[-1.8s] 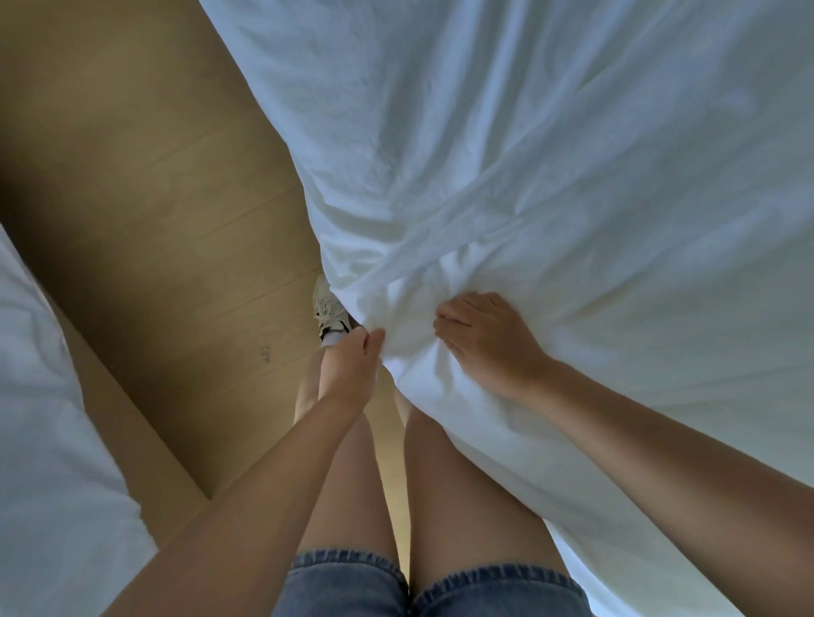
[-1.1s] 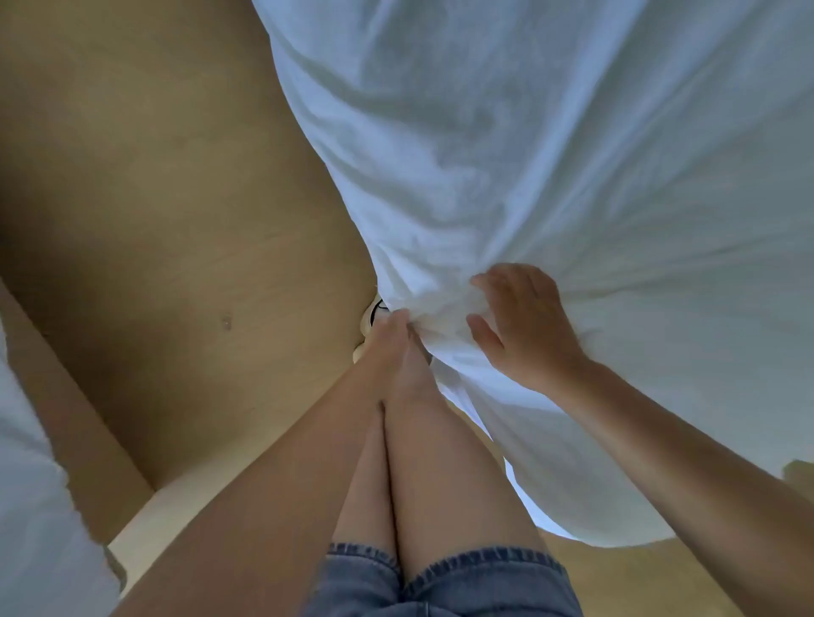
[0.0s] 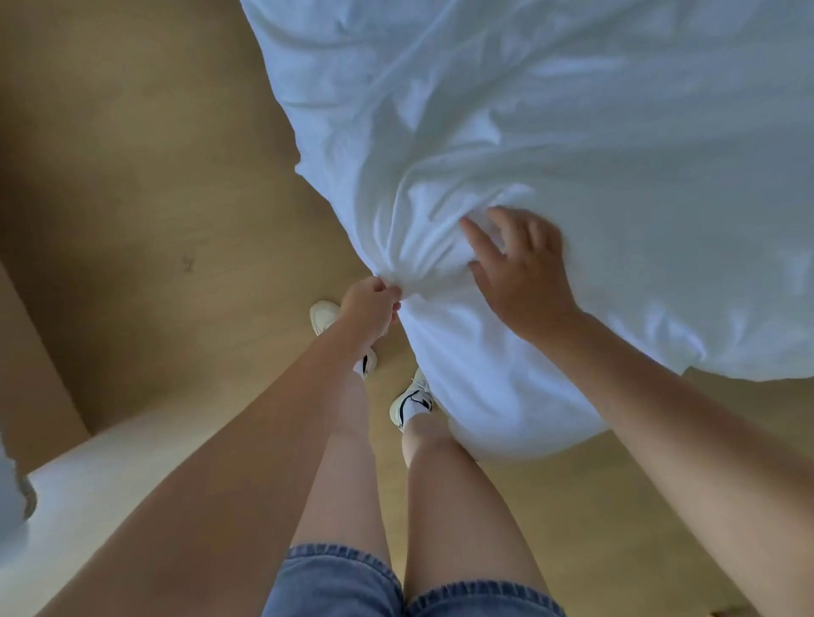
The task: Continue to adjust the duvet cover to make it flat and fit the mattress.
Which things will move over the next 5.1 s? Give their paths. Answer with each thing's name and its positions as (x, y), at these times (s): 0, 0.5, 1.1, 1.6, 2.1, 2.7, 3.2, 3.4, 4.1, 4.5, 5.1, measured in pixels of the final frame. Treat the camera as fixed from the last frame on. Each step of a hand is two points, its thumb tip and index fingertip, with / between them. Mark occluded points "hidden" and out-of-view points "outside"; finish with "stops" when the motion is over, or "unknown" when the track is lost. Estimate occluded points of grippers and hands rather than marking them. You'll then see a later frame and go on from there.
white duvet in its cover: (560, 165) (583, 168) (617, 161) (626, 159) (642, 185) (532, 259) (512, 260) (485, 262) (463, 225) (484, 215) (497, 221)
left hand: (394, 294)/(398, 300) (384, 280)/(403, 281) (357, 251)/(365, 229) (400, 231)/(421, 246) (519, 344)/(489, 335) (370, 438)/(372, 449) (363, 274)/(380, 295) (363, 286)/(383, 304) (389, 257)/(402, 266) (380, 268)/(378, 268) (388, 291)/(378, 312)
right hand: (488, 262)/(474, 232) (484, 269)/(487, 269) (502, 251)/(496, 238) (536, 289)/(551, 309) (582, 335)/(594, 355) (426, 421)/(449, 356) (400, 357)/(422, 308) (396, 319)/(429, 271) (387, 273)/(399, 232) (416, 271)/(414, 236) (429, 307)/(423, 277)

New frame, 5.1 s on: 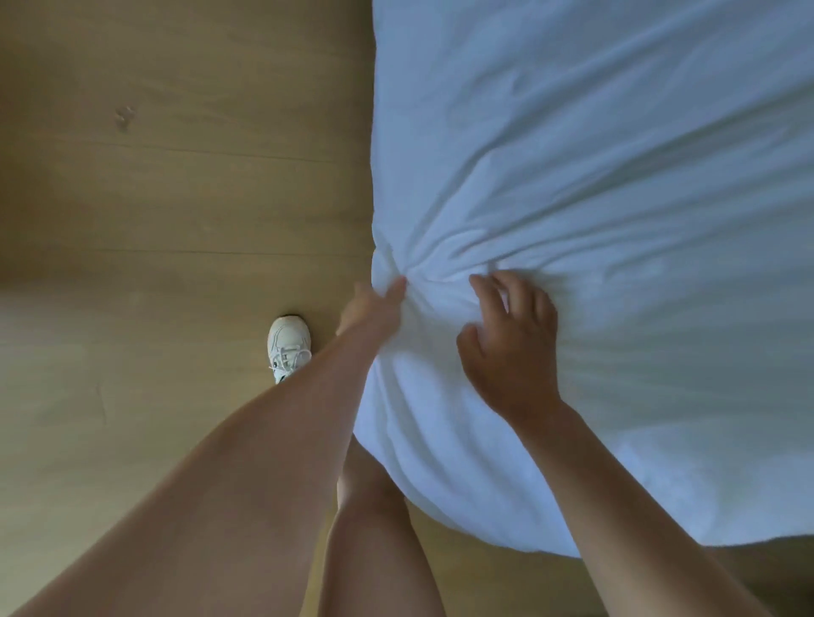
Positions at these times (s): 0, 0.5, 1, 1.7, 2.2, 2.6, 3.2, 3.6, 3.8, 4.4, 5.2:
white duvet in its cover: (598, 248) (602, 311) (677, 392) (691, 421) (665, 394) (675, 399) (785, 391) outside outside (700, 56) (700, 56)
left hand: (409, 273)/(380, 290) (391, 413)/(358, 415) (407, 471)/(440, 453) (450, 527)/(441, 512) (591, 539)/(567, 483) (689, 559)/(675, 495) (699, 518)/(690, 500) outside outside outside outside
right hand: (478, 328)/(480, 283) (499, 447)/(501, 394) (631, 509)/(675, 493) (697, 569)/(653, 525) (713, 488)/(693, 491) (690, 533)/(669, 519) (749, 502)/(729, 499) outside outside outside outside

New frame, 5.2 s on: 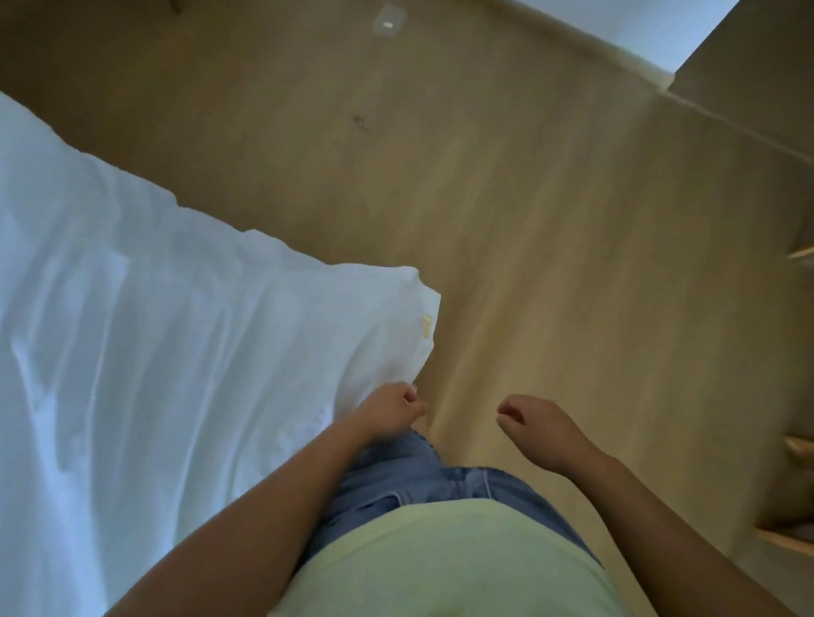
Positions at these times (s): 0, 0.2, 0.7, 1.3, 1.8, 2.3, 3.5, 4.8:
white duvet in its cover: (159, 369) (159, 369) (159, 369) (159, 369) (159, 369) (159, 369) outside outside
left hand: (422, 404)/(417, 411) (414, 292)/(409, 300) (403, 153)/(401, 155) (215, 64)/(221, 72) outside/(60, 1) outside outside outside
right hand: (499, 411)/(497, 416) (498, 311)/(502, 323) (466, 121)/(467, 134) (256, 13)/(267, 20) outside outside outside outside

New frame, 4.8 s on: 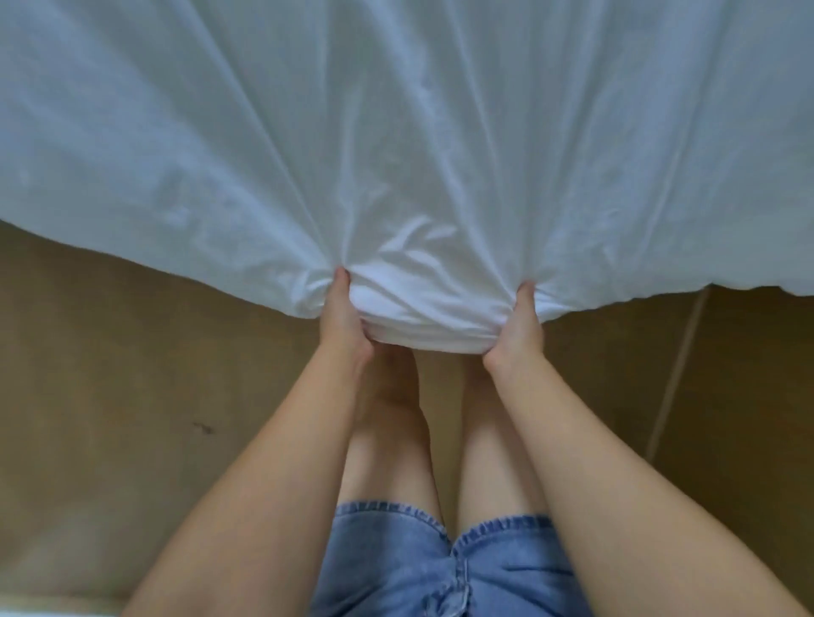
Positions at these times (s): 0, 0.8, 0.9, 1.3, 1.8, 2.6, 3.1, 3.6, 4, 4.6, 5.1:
white duvet in its cover: (420, 153) (311, 79) (280, 74) (160, 34) (131, 27) (150, 41) (198, 51) (232, 31) outside outside outside
left hand: (350, 264)/(371, 266) (295, 268)/(310, 262) (302, 262)/(296, 260) (107, 223)/(155, 195) (122, 263)/(167, 276) (163, 211)/(180, 202) (217, 238)/(218, 249) (249, 237)/(262, 234) outside/(2, 194) outside/(3, 245) outside
right hand: (518, 279)/(497, 290) (218, 279)/(242, 195) (203, 282)/(233, 194) (210, 214)/(208, 217) (131, 242)/(150, 186) (206, 185)/(139, 144) (217, 176)/(152, 154) (219, 179)/(169, 174) (70, 157)/(10, 147) outside outside

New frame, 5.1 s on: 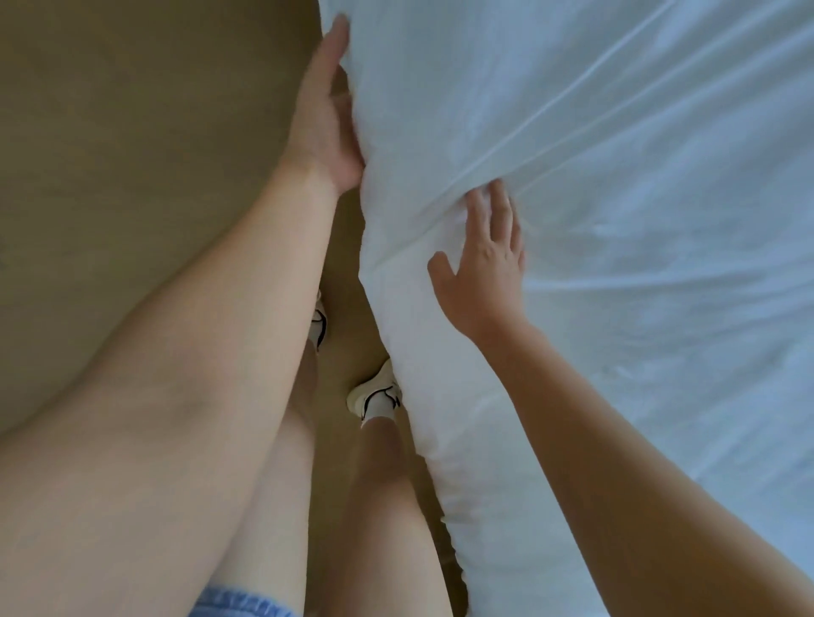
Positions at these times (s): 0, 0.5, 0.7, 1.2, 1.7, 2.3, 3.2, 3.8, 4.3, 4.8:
white duvet in its cover: (591, 267) (616, 126) (619, 76) outside outside outside hidden outside hidden outside
left hand: (356, 38)/(410, 58) (280, 16)/(268, 41) outside outside outside outside unknown
right hand: (442, 250)/(474, 181) (435, 130)/(491, 37) (416, 113)/(460, 19) outside outside outside unknown

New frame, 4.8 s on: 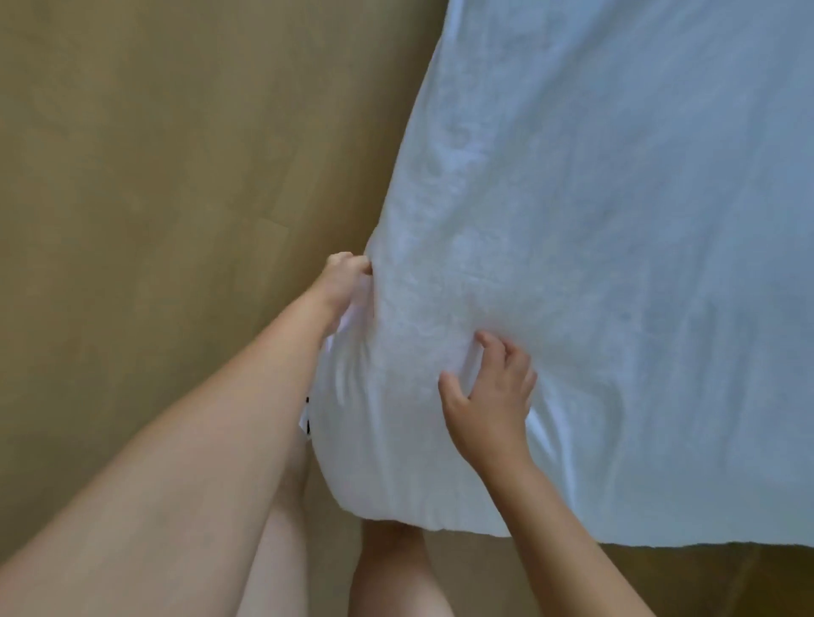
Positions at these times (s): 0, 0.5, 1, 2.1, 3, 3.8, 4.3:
white duvet in its cover: (598, 280) (609, 230) (569, 280) (554, 329) (610, 351) (622, 419) (591, 408)
left hand: (378, 262)/(380, 264) (417, 170)/(410, 131) (403, 259)/(425, 296) (345, 405)/(340, 403) (487, 502)/(498, 484) (456, 523)/(476, 506) (434, 479)/(436, 470)
right hand: (444, 369)/(475, 333) (451, 275)/(501, 208) (411, 354)/(436, 290) (391, 528)/(394, 472) (442, 500)/(449, 511) (447, 517)/(441, 533) (417, 482)/(404, 498)

